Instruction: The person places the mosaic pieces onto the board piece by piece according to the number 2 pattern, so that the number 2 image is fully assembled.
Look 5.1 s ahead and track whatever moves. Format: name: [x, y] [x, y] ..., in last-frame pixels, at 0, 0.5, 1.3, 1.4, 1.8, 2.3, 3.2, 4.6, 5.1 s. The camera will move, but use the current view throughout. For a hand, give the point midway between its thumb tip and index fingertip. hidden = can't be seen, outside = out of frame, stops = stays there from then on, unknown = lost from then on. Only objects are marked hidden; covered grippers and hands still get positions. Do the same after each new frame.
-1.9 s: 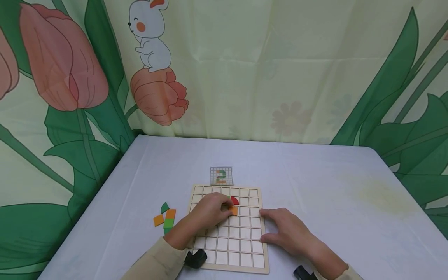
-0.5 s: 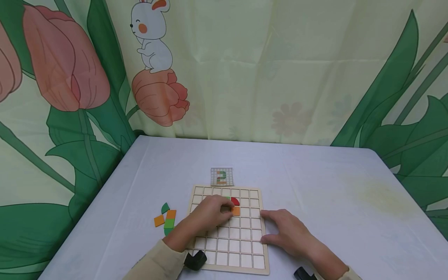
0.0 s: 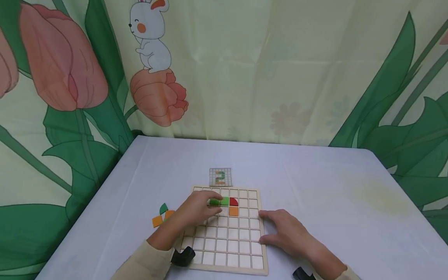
dark green quarter-circle tile: [163, 208] [163, 208] [163, 208] [163, 208] [164, 207] [165, 206] [169, 204] stops
left hand: [224, 207] [196, 199] [167, 205] [166, 206] [165, 209] [166, 207] [168, 205] [176, 201] [173, 203]

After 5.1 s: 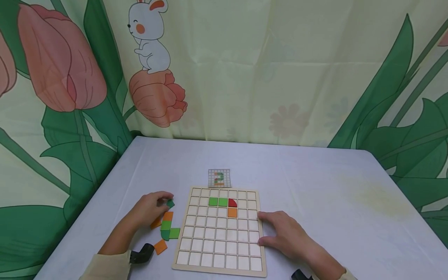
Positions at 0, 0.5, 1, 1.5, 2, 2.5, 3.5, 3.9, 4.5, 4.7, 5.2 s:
dark green quarter-circle tile: [170, 203] [168, 203] [168, 204] [168, 203] [174, 202] [174, 201] [190, 200] [199, 204] [214, 212] [218, 215] [226, 221]
left hand: [172, 204] [171, 205] [170, 207] [171, 206] [173, 203] [176, 203] [192, 203] [202, 207] [217, 215] [222, 219] [230, 224]

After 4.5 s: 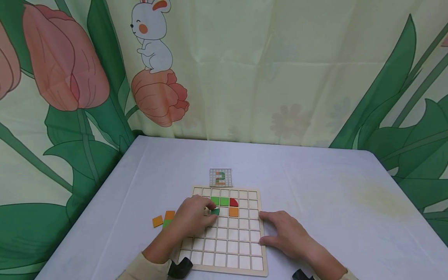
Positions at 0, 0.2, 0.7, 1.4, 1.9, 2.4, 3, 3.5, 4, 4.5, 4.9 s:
dark green quarter-circle tile: [215, 212] [220, 215] [228, 220] [232, 225] stops
left hand: [218, 215] [223, 218] [231, 224] [236, 226] [235, 227] [236, 226] [236, 225] [236, 225] [236, 225] [235, 224] [228, 218]

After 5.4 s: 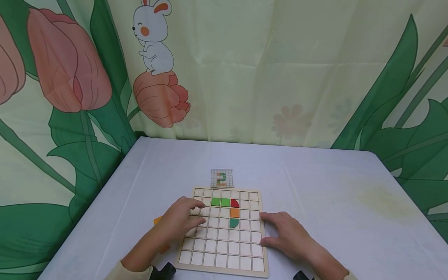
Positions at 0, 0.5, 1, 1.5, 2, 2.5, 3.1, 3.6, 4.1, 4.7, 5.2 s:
orange square tile: [171, 215] [171, 215] [171, 215] [171, 215] [171, 212] [171, 210] [170, 209] [172, 209] [175, 207] [189, 206] [184, 207]
left hand: [207, 215] [188, 213] [175, 214] [173, 215] [172, 214] [171, 213] [170, 209] [171, 211] [175, 210] [188, 209] [189, 208]

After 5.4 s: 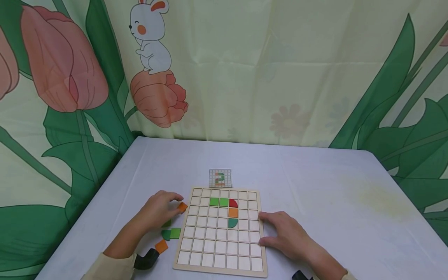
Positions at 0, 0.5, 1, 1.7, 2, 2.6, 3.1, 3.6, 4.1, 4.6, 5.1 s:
orange square tile: [182, 208] [184, 208] [185, 207] [194, 208] [200, 210] [207, 213] [212, 218] [217, 220] [219, 222] [221, 222] [223, 223]
left hand: [184, 208] [184, 209] [185, 208] [194, 210] [200, 211] [207, 215] [212, 219] [217, 221] [220, 223] stops

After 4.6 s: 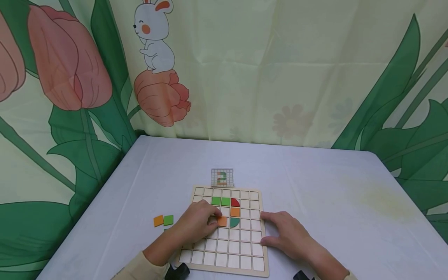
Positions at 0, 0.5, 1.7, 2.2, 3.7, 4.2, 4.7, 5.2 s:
left hand: [222, 223] [225, 223] [216, 218] [196, 214] [173, 226] stops

